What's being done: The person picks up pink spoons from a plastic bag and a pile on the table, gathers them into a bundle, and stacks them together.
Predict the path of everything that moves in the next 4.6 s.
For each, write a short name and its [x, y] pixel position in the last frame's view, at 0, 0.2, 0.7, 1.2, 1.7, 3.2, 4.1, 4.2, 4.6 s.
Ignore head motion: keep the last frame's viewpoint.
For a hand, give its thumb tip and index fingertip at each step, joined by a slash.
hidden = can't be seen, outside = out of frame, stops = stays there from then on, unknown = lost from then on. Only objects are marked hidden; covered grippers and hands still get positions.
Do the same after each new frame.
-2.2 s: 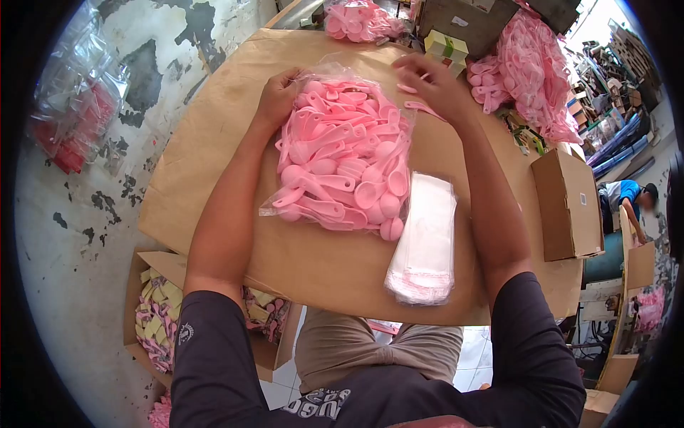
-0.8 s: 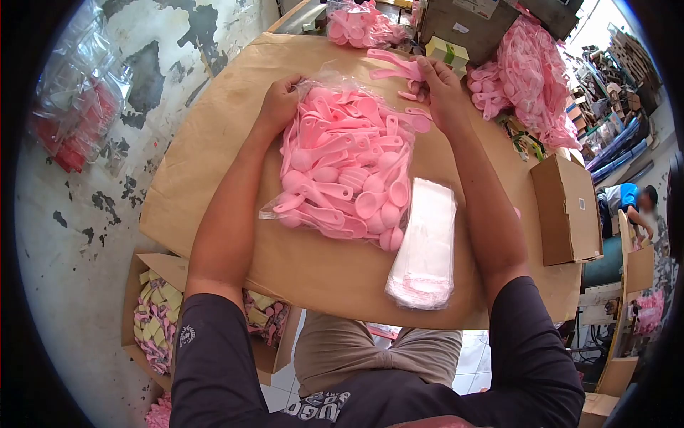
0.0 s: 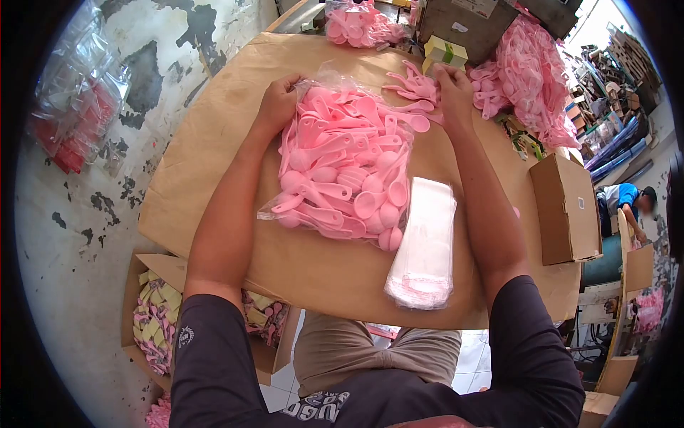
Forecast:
pink plastic spoon: hidden hidden hidden hidden hidden [378, 87] [446, 72] hidden hidden
right hand: [436, 64]/[433, 68] [400, 88]/[396, 84] [436, 77]/[430, 72] [360, 114]/[353, 99] [348, 114]/[329, 93] [365, 96]/[372, 78] [445, 63]/[446, 51] [395, 81]/[390, 65] [320, 102]/[307, 85]

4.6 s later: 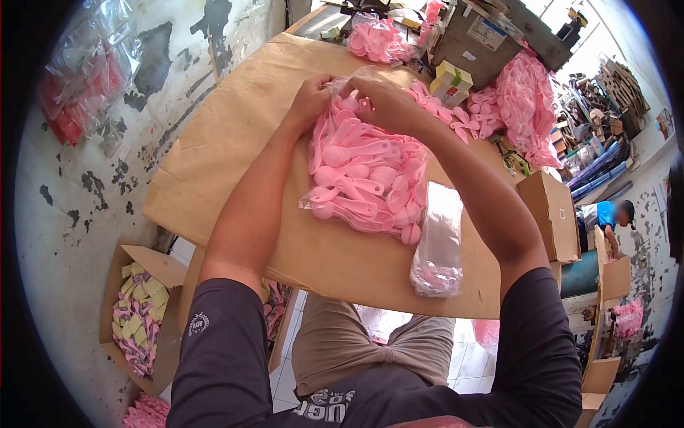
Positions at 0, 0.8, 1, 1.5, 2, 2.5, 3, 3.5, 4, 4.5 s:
small bunch of pink spoons: [353, 104] [445, 89] [452, 96] [435, 104] hidden hidden hidden hidden hidden hidden
pink plastic spoon: hidden hidden hidden hidden hidden hidden [380, 115] [397, 115] [443, 90] hidden
right hand: [356, 108]/[345, 91] [464, 82]/[462, 75] [471, 89]/[469, 81] [454, 82]/[451, 67] [389, 119]/[382, 107] [453, 73]/[456, 69] [377, 121]/[377, 106] [402, 119]/[398, 115] [448, 87]/[449, 77] [382, 118]/[373, 109]

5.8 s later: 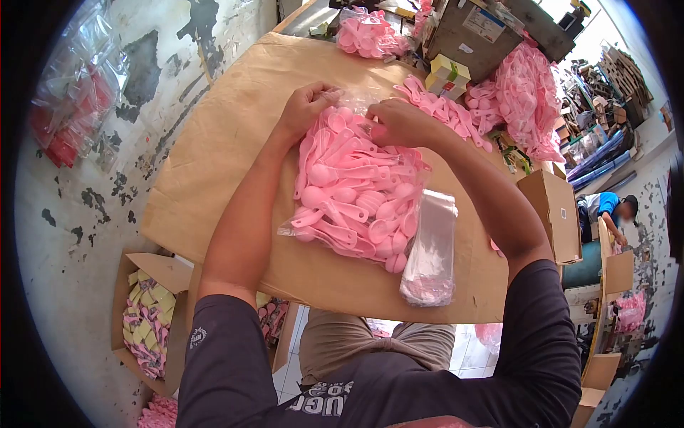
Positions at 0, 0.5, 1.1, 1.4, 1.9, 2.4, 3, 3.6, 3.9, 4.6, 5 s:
pink plastic spoon: [371, 124] [467, 95] hidden hidden hidden hidden hidden hidden hidden hidden hidden
pink plastic spoon: hidden hidden [377, 131] [399, 112] hidden hidden hidden hidden hidden hidden hidden
pink plastic spoon: hidden hidden hidden hidden hidden hidden [354, 119] [367, 108] [351, 112] [433, 107] hidden
left hand: [337, 91]/[342, 90] [336, 93]/[342, 90] [339, 94]/[345, 92] [339, 93]/[344, 90] [339, 93]/[345, 90] [338, 93]/[344, 89] [338, 92]/[342, 89] [329, 82]/[338, 87] [325, 84]/[332, 88] [329, 82]/[338, 88] [326, 78]/[337, 83]
right hand: [377, 133]/[376, 119] [464, 90]/[471, 85] [382, 138]/[385, 128] [408, 122]/[410, 112] [400, 135]/[395, 109] [411, 116]/[409, 107] [362, 125]/[364, 110] [362, 124]/[363, 108] [338, 122]/[347, 111] [430, 93]/[441, 75] [343, 111]/[345, 94]

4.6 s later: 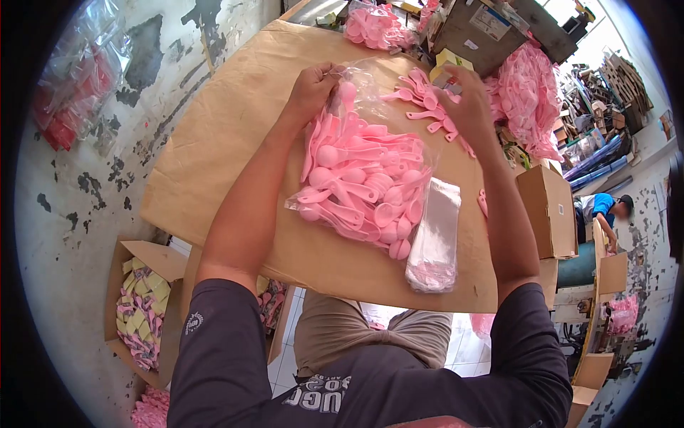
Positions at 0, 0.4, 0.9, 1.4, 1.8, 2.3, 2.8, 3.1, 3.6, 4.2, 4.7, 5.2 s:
pink plastic spoon: [346, 97] [354, 90] [363, 104] [345, 107] [396, 122] [482, 96] hidden hidden hidden hidden hidden hidden
pink plastic spoon: hidden hidden hidden hidden hidden hidden hidden [352, 128] [408, 96] hidden hidden hidden
pink plastic spoon: hidden hidden hidden hidden hidden hidden hidden hidden hidden [365, 122] [382, 102] hidden
left hand: [338, 67]/[346, 74] [336, 63]/[346, 69] [323, 47]/[350, 55] [325, 45]/[345, 50] [363, 84]/[375, 77] [345, 69]/[354, 75] [337, 65]/[347, 71] stops
right hand: [438, 83]/[449, 66] [352, 95]/[355, 79] [359, 109]/[349, 95] [348, 109]/[353, 101] [387, 124]/[378, 114] [476, 86]/[478, 74] [363, 124]/[350, 100] [359, 130]/[350, 116] [442, 90]/[435, 85] [372, 126]/[364, 109] [408, 106]/[401, 97] [413, 100]/[403, 90]

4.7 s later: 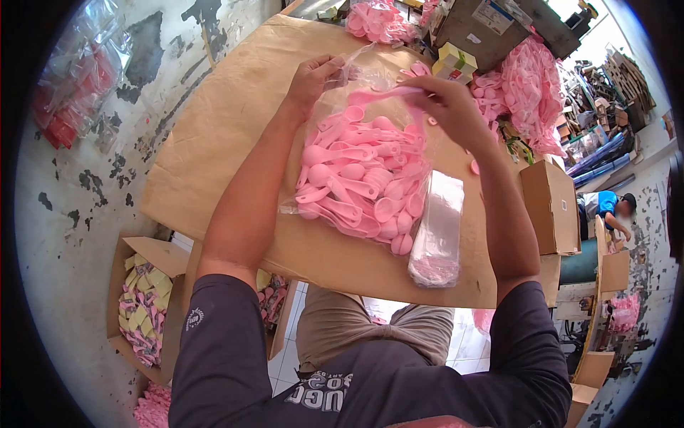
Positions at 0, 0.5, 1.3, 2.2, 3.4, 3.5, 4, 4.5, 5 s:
pink plastic spoon: hidden [351, 115] [370, 110] [423, 105] hidden hidden hidden hidden hidden
pink plastic spoon: hidden hidden hidden hidden [365, 116] [375, 109] [432, 86] hidden hidden
right hand: [410, 99]/[402, 90] [414, 93]/[404, 83] [379, 112]/[377, 104] [424, 116]/[430, 113] [373, 126]/[375, 114] [382, 122]/[382, 109] [429, 90]/[417, 82] [421, 105]/[415, 80] [360, 113]/[360, 118]

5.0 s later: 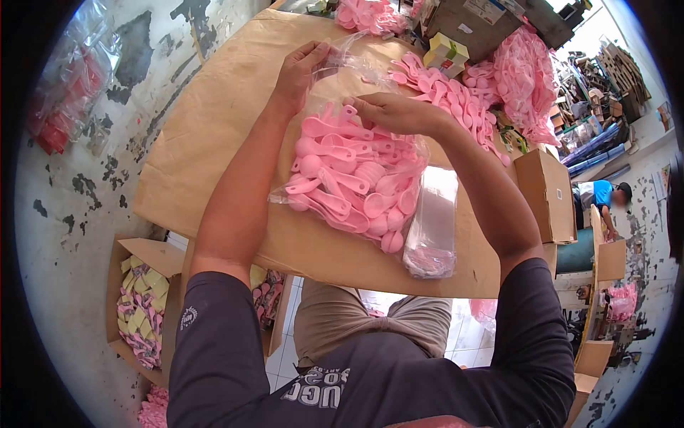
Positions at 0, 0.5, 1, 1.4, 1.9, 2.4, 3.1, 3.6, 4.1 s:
bundle of pink spoons: [347, 113] [370, 108] [386, 103] [431, 97] [455, 100] [460, 107] [450, 112] hidden hidden
right hand: [348, 105]/[349, 110] [372, 114]/[366, 98] [393, 104]/[385, 78] [443, 92]/[428, 79] [466, 91]/[451, 77] [460, 100]/[457, 86] [452, 123]/[455, 114] [414, 117]/[406, 103] [345, 125]/[325, 118]

